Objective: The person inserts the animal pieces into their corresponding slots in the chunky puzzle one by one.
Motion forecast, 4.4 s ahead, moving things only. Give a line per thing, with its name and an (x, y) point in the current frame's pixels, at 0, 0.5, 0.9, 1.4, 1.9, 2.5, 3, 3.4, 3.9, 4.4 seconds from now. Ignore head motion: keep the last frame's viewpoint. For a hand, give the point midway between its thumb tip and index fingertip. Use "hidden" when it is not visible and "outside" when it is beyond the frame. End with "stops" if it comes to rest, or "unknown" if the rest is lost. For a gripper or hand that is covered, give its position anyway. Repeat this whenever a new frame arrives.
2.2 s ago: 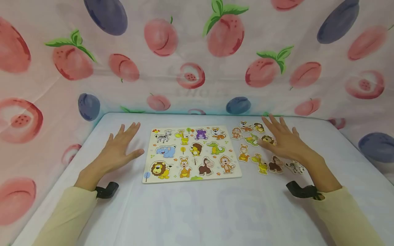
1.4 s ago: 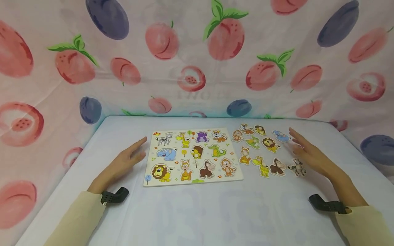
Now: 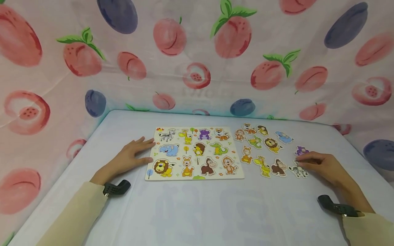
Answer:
zebra puzzle piece: (299, 169) (299, 169) (299, 169) (299, 170) (298, 171) (298, 171) (297, 168) (296, 165) (289, 160) (276, 149)
right hand: (297, 161) (297, 161) (296, 164) (298, 169) (298, 169) (297, 169) (296, 167) (296, 164) (289, 157) (275, 150)

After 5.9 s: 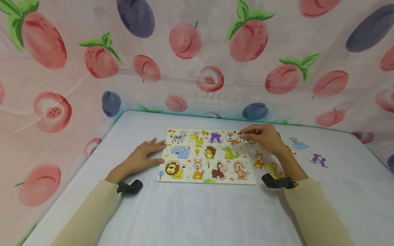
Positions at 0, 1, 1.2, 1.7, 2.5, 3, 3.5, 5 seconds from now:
zebra puzzle piece: (241, 137) (216, 135) (213, 135) (203, 135) (189, 136) (180, 137) (176, 138) (177, 138)
right hand: (242, 134) (218, 132) (214, 131) (205, 131) (190, 134) (181, 135) (177, 135) (177, 135)

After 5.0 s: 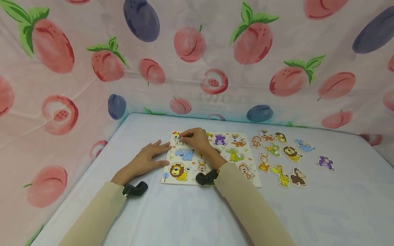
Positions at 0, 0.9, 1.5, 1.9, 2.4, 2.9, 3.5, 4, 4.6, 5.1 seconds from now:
right hand: (181, 137) (181, 138) (181, 138) (183, 136) (190, 131) (198, 132) (221, 136) (243, 142) (268, 155) (283, 164)

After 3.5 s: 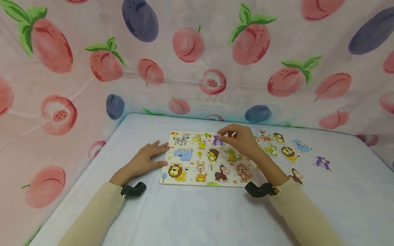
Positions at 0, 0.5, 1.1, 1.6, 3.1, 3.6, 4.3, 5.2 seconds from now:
yellow giraffe puzzle piece: (280, 176) (280, 176) (280, 176) (280, 176) (280, 176) (279, 176) (279, 175) (275, 167)
right hand: (219, 136) (242, 142) (266, 155) (281, 163) (280, 173) (280, 173) (280, 172) (275, 165)

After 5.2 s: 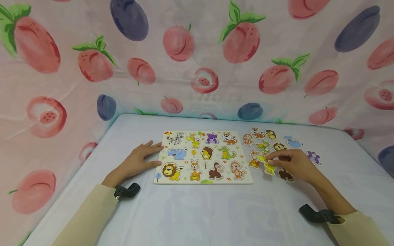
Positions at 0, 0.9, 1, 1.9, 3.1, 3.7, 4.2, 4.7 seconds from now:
yellow giraffe puzzle piece: (267, 163) (248, 154) (245, 153) (223, 145) (202, 139) (198, 138) stops
right hand: (268, 162) (248, 151) (246, 149) (225, 143) (204, 136) (199, 136) (196, 135) (195, 135)

